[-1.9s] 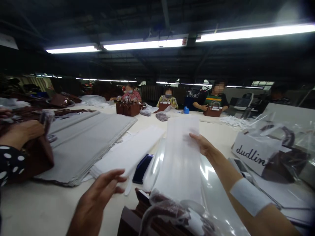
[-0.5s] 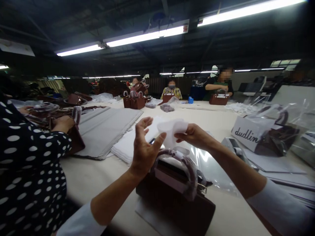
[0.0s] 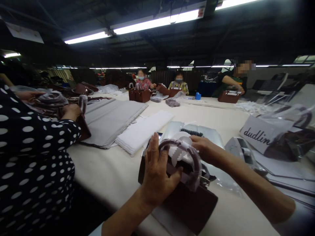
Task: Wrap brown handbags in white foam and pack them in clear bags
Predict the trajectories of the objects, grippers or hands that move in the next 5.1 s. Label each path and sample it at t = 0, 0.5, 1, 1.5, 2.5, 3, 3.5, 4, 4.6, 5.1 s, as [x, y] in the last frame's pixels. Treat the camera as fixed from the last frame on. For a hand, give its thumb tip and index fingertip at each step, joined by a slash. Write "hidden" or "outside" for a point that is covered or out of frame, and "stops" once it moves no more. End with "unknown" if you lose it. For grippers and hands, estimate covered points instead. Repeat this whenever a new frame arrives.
brown handbag: [181, 191] [182, 194] [179, 193] [183, 194] [174, 177] [173, 174] [170, 168] [173, 168] [178, 181] [171, 177]
white foam sheet: [181, 148] [180, 150] [179, 153] [177, 160] [172, 197] [170, 180] [177, 153] [184, 128] [197, 138] [199, 135]
left hand: [177, 166]/[170, 145] [176, 157]/[176, 147] [174, 156]/[175, 151] [174, 163]/[171, 159] outside [154, 209]/[159, 213] unknown

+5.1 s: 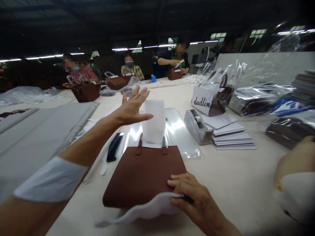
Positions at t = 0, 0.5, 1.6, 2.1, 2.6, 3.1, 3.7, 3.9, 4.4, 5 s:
brown handbag: [147, 176] [150, 176] [150, 179] [150, 177] [144, 179] [143, 179] [145, 184] [144, 185] [145, 182] [145, 181]
white foam sheet: [154, 126] [146, 149] [148, 172] [148, 173] [143, 173] [144, 174] [143, 177] [142, 178] [142, 175] [143, 175]
piece of clear tape: hidden hidden hidden hidden [205, 124] [212, 137] [189, 175] [165, 203] [167, 211] [173, 211]
left hand: [153, 119]/[148, 98] [163, 162]/[160, 164] [164, 208]/[173, 199] [161, 212]/[173, 207] [158, 212]/[171, 207] [157, 214]/[169, 208] [154, 217]/[168, 210] [156, 219]/[168, 211] [162, 221]/[168, 214] [162, 227]/[173, 219]
right hand: [173, 202]/[172, 198] [172, 193]/[169, 188] [181, 184]/[179, 186] [185, 179]/[183, 177] [208, 117]/[207, 120] [213, 136]/[214, 139] [197, 178]/[194, 178] [172, 210]/[169, 215] [167, 220]/[170, 215] [171, 212]/[182, 219]

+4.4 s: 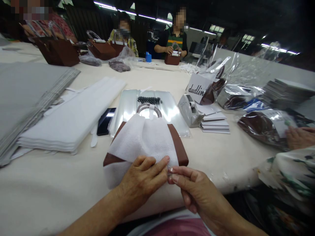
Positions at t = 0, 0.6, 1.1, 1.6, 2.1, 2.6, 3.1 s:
brown handbag: [146, 149] [147, 148] [141, 150] [145, 158] [145, 156] [144, 155] [147, 152]
white foam sheet: [144, 143] [145, 143] [134, 141] [145, 151] [142, 151] [142, 149] [146, 146]
left hand: [163, 177]/[168, 172] [163, 182]/[172, 175] [163, 187]/[170, 181] [111, 182]/[112, 183] [120, 162]/[115, 169] [112, 169]/[110, 172] [111, 173]/[100, 154]
right hand: [170, 174]/[169, 173] [168, 173]/[174, 178] [138, 157]/[140, 123] [132, 144]/[122, 132] [125, 167]/[109, 156] [126, 181]/[107, 176] [126, 183]/[110, 173]

